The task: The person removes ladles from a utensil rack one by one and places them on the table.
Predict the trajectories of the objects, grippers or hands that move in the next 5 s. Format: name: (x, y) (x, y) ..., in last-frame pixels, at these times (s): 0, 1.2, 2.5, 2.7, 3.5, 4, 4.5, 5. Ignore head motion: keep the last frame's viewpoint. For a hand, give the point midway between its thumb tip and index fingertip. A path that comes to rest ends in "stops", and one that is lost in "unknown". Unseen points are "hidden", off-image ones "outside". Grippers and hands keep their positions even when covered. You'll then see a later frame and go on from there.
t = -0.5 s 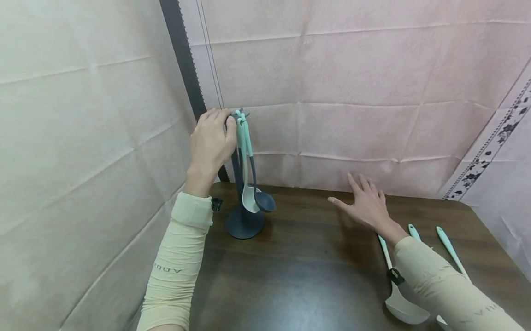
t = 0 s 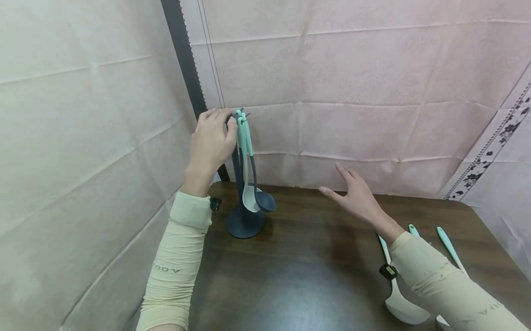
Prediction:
right hand: (327, 175) (289, 146) (246, 141) (244, 140) (240, 134) (238, 133) stops

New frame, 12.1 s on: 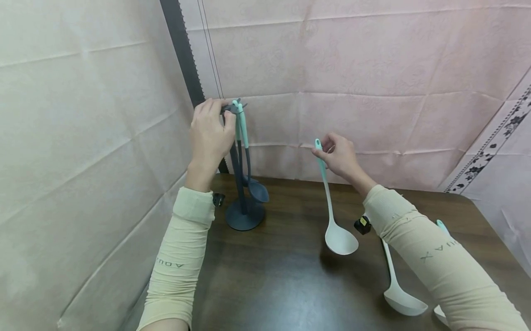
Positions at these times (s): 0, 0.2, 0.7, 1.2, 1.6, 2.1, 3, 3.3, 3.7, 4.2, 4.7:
white ladle with mint handle: (329, 200) (331, 203) (340, 211) (347, 220) (350, 228) (354, 236) (358, 247) (359, 248) (360, 250) (358, 252) (358, 255)
right hand: (315, 150) (318, 153) (329, 161) (337, 171) (341, 180) (343, 189) (348, 199) (349, 201) (351, 204) (350, 207) (350, 210)

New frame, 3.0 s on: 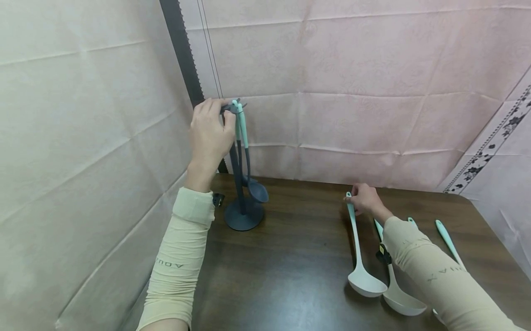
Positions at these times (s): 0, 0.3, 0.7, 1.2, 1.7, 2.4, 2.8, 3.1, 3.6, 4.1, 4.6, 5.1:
right hand: (347, 199) (349, 202) (350, 204) (349, 207) (349, 211) (348, 213) (350, 209) (352, 202) (350, 192) (346, 178) (337, 167) (325, 159)

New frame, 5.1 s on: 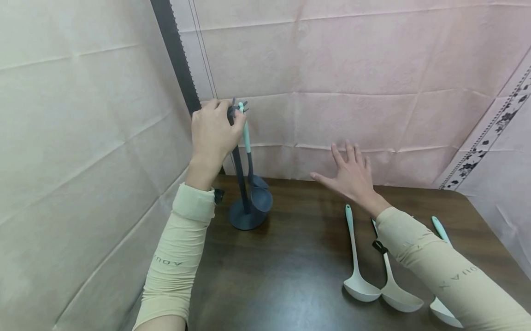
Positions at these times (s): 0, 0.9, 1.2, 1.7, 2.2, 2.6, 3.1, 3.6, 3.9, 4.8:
right hand: (321, 159) (303, 143) (295, 140) (277, 135) (254, 132) (251, 125) (245, 124) (245, 121) (246, 122) (253, 120)

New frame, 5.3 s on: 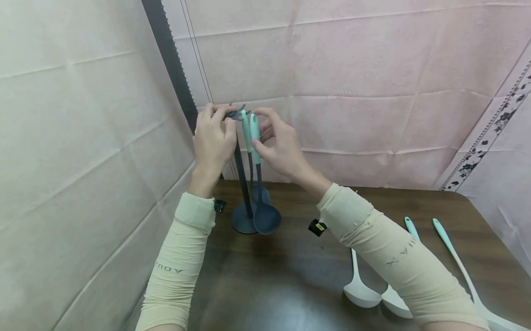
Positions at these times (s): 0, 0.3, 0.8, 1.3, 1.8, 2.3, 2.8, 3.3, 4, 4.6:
dark ladle with mint handle: (259, 174) (268, 178) (279, 182) (289, 186) (298, 193) (303, 203) (307, 209) (311, 216) (315, 230) (318, 244)
right hand: (252, 127) (261, 130) (273, 135) (282, 137) (293, 143) (298, 154) (302, 161) (306, 168) (311, 184) (313, 198)

